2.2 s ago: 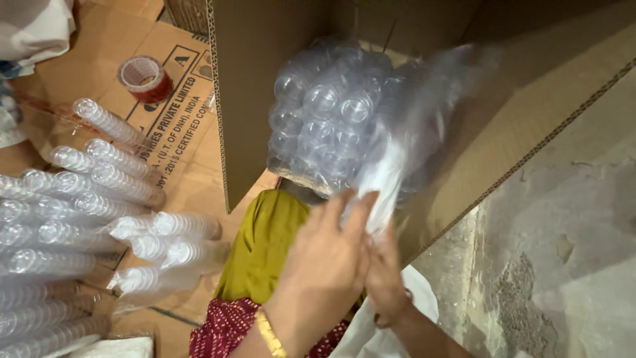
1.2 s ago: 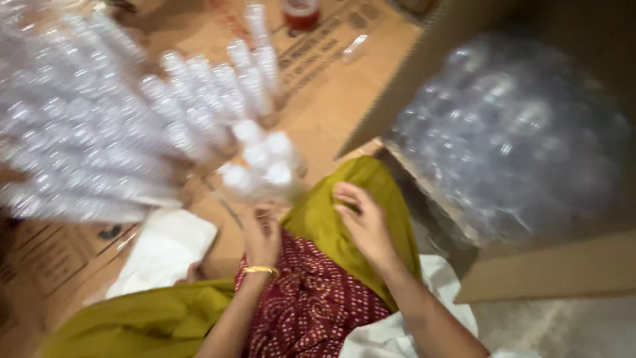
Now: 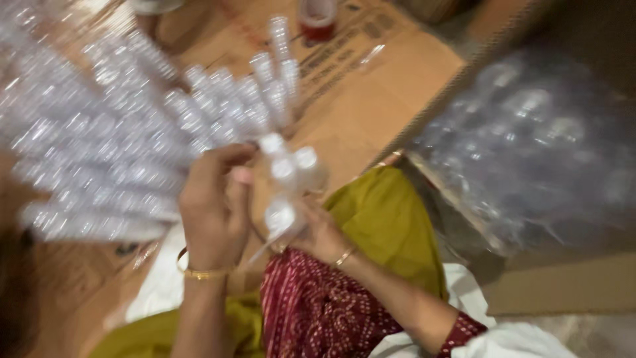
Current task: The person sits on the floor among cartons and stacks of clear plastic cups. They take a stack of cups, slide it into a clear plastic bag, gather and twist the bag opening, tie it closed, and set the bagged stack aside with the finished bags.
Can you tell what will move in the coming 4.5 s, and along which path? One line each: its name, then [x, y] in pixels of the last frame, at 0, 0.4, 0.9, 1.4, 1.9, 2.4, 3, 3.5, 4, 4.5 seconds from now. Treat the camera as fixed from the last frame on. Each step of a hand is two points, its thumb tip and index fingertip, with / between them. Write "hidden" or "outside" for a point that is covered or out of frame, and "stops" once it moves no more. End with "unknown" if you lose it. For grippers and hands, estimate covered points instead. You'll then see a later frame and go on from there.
bagged stack of clear cups: [284, 217] [317, 207] [355, 196] [524, 45] [541, 46] stops
bagged stack of clear cups: [309, 167] [309, 167] [309, 167] [309, 167] [309, 167] [354, 174] [333, 190] [313, 204] [412, 219] [608, 84]
bagged stack of clear cups: [285, 172] [285, 172] [285, 172] [285, 172] [285, 172] [290, 191] hidden hidden hidden hidden
left hand: [236, 191]/[236, 178] [314, 195]/[304, 209] [298, 218]/[299, 190] [302, 228]/[304, 227] [273, 205]/[264, 197] [304, 206]/[288, 187] [304, 160]/[298, 140] [329, 163]/[315, 127] [308, 212]/[300, 172] [423, 247]/[429, 225]
right hand: [284, 241]/[292, 197] [296, 220]/[298, 201] [317, 256]/[324, 231] [562, 17]/[574, 13] [362, 193]/[360, 172] [330, 199]/[333, 187] [293, 223]/[296, 190] [295, 222]/[286, 195] [348, 265]/[351, 244] [592, 85]/[610, 84]

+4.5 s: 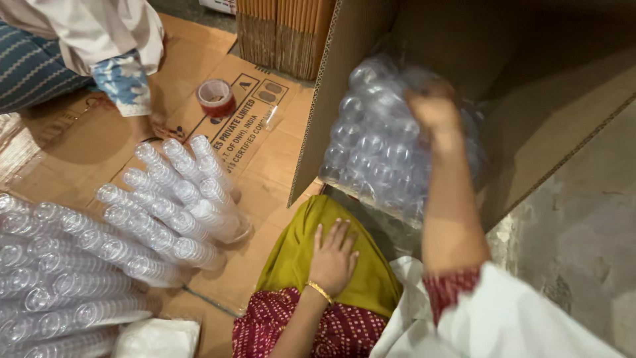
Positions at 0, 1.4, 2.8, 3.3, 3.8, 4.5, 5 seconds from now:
bagged stack of clear cups: [417, 89] [396, 83] [399, 82] [383, 86] hidden hidden hidden
left hand: [356, 248]/[354, 229] [376, 136]/[395, 94] [365, 160]/[375, 113] outside/[136, 355] outside outside outside
right hand: [410, 92]/[423, 89] [393, 43]/[392, 55] [396, 88]/[413, 61] [315, 186]/[308, 180] [232, 305]/[230, 303] [234, 307]/[231, 306] [237, 307]/[234, 307]

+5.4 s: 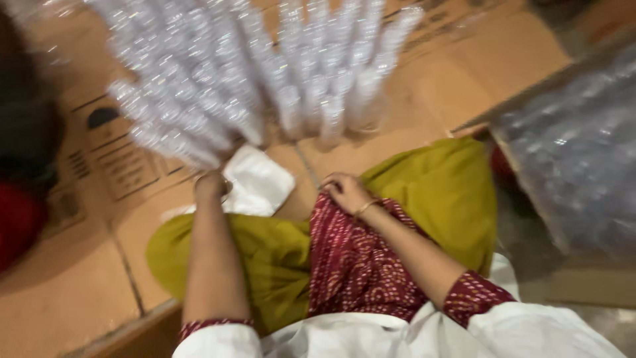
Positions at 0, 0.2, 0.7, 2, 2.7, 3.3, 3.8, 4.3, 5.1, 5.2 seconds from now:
stack of clear plastic cups: [333, 117] [333, 117] [333, 117] [333, 117] [339, 143] [333, 141] stops
bunch of clear plastic bags: hidden hidden [253, 184] [314, 174] [316, 210] [314, 219] [314, 216] [310, 214] [320, 208] [321, 207]
left hand: [229, 184]/[221, 161] [227, 184]/[227, 159] [233, 180]/[235, 163] [306, 175]/[306, 157] [315, 184]/[319, 191] [316, 193]/[322, 187] [316, 194]/[321, 189] [314, 164]/[316, 160] [325, 152]/[328, 152] [324, 153]/[322, 156]
right hand: [327, 186]/[325, 184] [313, 184]/[308, 178] [272, 182]/[272, 177] [332, 174]/[325, 174] [332, 181]/[330, 167] [341, 178]/[339, 173] [339, 169]/[339, 167] [337, 167]/[334, 165] [347, 156]/[343, 153] [348, 155]/[345, 150]

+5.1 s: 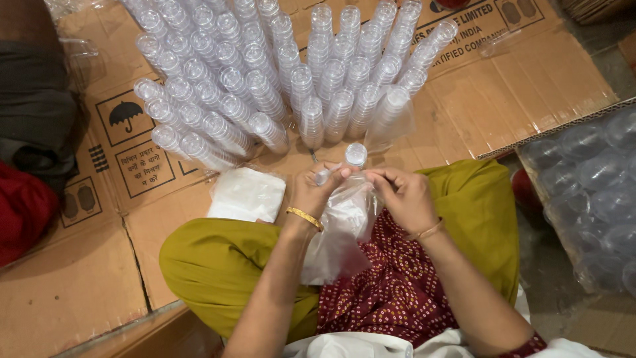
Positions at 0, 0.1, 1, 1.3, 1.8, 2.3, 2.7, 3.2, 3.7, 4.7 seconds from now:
stack of clear plastic cups: [355, 156] [355, 156] [370, 167] [425, 114] [419, 116] [423, 107] stops
stack of clear plastic cups: [311, 121] [311, 121] [311, 121] [311, 121] [320, 142] [350, 155] [350, 155] [350, 155] [356, 163] [404, 136]
stack of clear plastic cups: [338, 114] [338, 114] [338, 114] [338, 114] [338, 114] [338, 114] [338, 114] [338, 114] [338, 114] [353, 161]
bunch of clear plastic bags: [338, 227] [342, 223] [348, 206] [349, 196] [322, 196] [348, 215] [357, 230] [340, 206] [332, 192] [336, 211]
clear plastic bag: hidden hidden [371, 167] [428, 112] [419, 118] [423, 109] stops
clear plastic bag: hidden hidden hidden hidden hidden hidden hidden [351, 191] [356, 164] [404, 139]
left hand: [348, 170]/[350, 170] [347, 171]/[343, 174] [353, 167]/[350, 162] [333, 156]/[323, 151] [331, 165]/[313, 143] [327, 168]/[323, 173] [344, 180]/[341, 177] [335, 167]/[340, 177] [338, 165]/[334, 165] [342, 182]/[323, 162]
right hand: [370, 176]/[365, 173] [372, 175]/[369, 170] [364, 192]/[370, 159] [395, 137]/[418, 127] [392, 139]/[418, 117] [360, 193]/[354, 181] [357, 183]/[355, 180] [377, 151]/[372, 153] [355, 178]/[366, 153] [368, 198]/[364, 190]

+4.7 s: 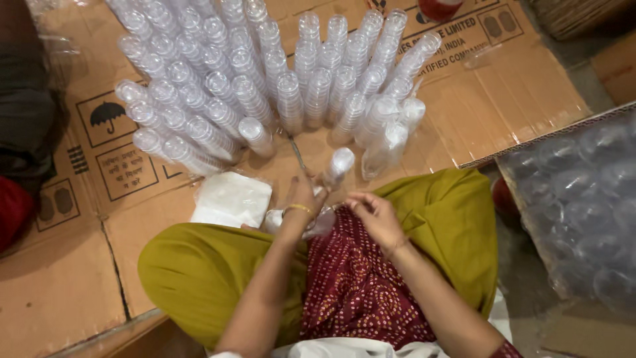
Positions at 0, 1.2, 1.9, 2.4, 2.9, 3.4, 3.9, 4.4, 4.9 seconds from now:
stack of clear plastic cups: [339, 167] [341, 167] [340, 177] [372, 159] [396, 125] [397, 120] stops
stack of clear plastic cups: [350, 117] [350, 117] [350, 117] [350, 117] [347, 116] [348, 167] [354, 164] [354, 164] [353, 171]
bunch of clear plastic bags: [316, 221] [304, 220] [312, 213] [297, 181] [297, 181] [297, 181] [337, 225] [334, 228] [283, 216]
clear plastic bag: hidden hidden [339, 180] [370, 159] [396, 126] stops
clear plastic bag: hidden hidden hidden hidden hidden hidden hidden [350, 216] [353, 173]
left hand: [328, 188]/[309, 168] [330, 177]/[328, 169] [321, 171]/[320, 174] [347, 168]/[345, 164] [348, 138]/[330, 116] [343, 191]/[336, 158] [339, 181]/[340, 179] [337, 184]/[342, 186] [333, 175]/[329, 178]
right hand: [353, 205]/[349, 196] [345, 191]/[349, 189] [353, 179]/[351, 178] [356, 173]/[396, 155] [370, 140]/[421, 126] [374, 181]/[399, 163] [353, 190]/[351, 177] [366, 182]/[362, 180] [361, 171]/[362, 163]

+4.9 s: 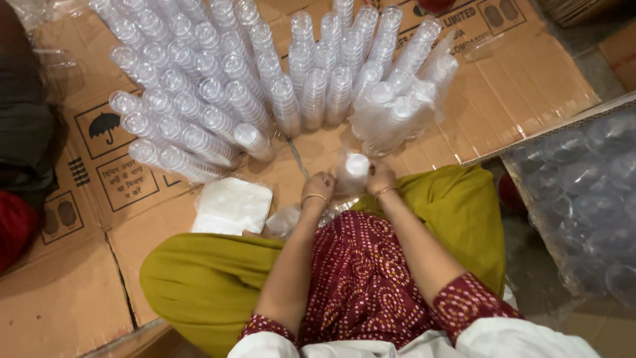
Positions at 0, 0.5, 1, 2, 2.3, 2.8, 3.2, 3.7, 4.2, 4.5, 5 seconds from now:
stack of clear plastic cups: [354, 172] [413, 142] [430, 125] stops
stack of clear plastic cups: [253, 141] [253, 141] [292, 149] [346, 157] [346, 157] [346, 157] [346, 164] [395, 147] stops
stack of clear plastic cups: [285, 104] [285, 104] [285, 104] [285, 104] [285, 104] [285, 104] [285, 104] [286, 105] [343, 161] stops
bunch of clear plastic bags: [285, 220] hidden hidden [337, 209] [341, 203] [332, 206] [337, 204] [321, 196] [301, 188] [320, 203] [332, 203]
clear plastic bag: [353, 175] [411, 143] [430, 128] stops
clear plastic bag: hidden hidden hidden hidden hidden [351, 177] [345, 167] [392, 149] stops
left hand: [333, 177]/[330, 179] [287, 174]/[267, 174] [310, 167]/[290, 155] [338, 187]/[342, 180] [338, 181]/[342, 179] [320, 164]/[332, 165] [332, 171]/[330, 169] [307, 137]/[274, 124] [341, 184]/[325, 159] [323, 180]/[315, 173] [332, 189]/[337, 177]
right hand: [362, 171]/[363, 163] [387, 155]/[420, 145] [388, 171]/[421, 158] [354, 198]/[350, 195] [357, 191]/[354, 186] [379, 145]/[373, 146] [359, 167]/[364, 153] [371, 160]/[399, 151] [350, 198]/[370, 166] [357, 203]/[354, 190] [349, 199]/[349, 194]

